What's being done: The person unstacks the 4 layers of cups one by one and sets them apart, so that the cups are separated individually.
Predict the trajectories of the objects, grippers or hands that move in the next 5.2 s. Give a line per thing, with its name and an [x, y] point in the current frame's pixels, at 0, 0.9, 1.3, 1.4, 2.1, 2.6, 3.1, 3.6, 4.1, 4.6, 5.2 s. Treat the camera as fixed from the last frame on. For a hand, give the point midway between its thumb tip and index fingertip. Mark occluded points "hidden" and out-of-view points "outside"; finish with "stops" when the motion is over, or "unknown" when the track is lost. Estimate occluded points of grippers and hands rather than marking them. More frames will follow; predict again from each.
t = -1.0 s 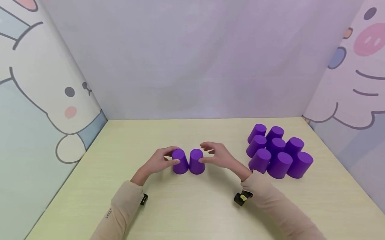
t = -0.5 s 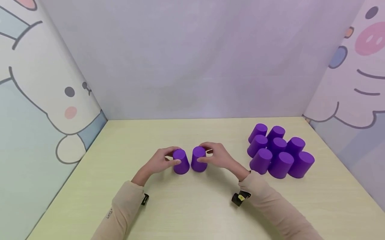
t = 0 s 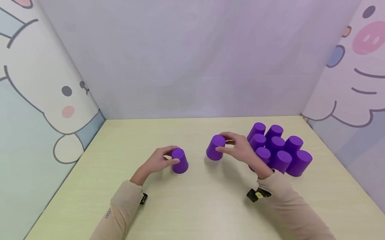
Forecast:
purple plastic cup: [215, 147] [267, 130] [286, 124] [292, 121] [298, 121] [294, 130] stops
purple plastic cup: [179, 161] [179, 161] [179, 161] [179, 161] [179, 161] [179, 161] [179, 161] [180, 161] [186, 158] [203, 148] [222, 144]
left hand: [179, 156] [179, 157] [179, 157] [179, 157] [179, 156] [179, 157] [180, 157] [179, 157] [185, 154] [202, 144] [223, 139]
right hand: [218, 143] [275, 124] [297, 119] [302, 117] [306, 115] [300, 125] [297, 130] stops

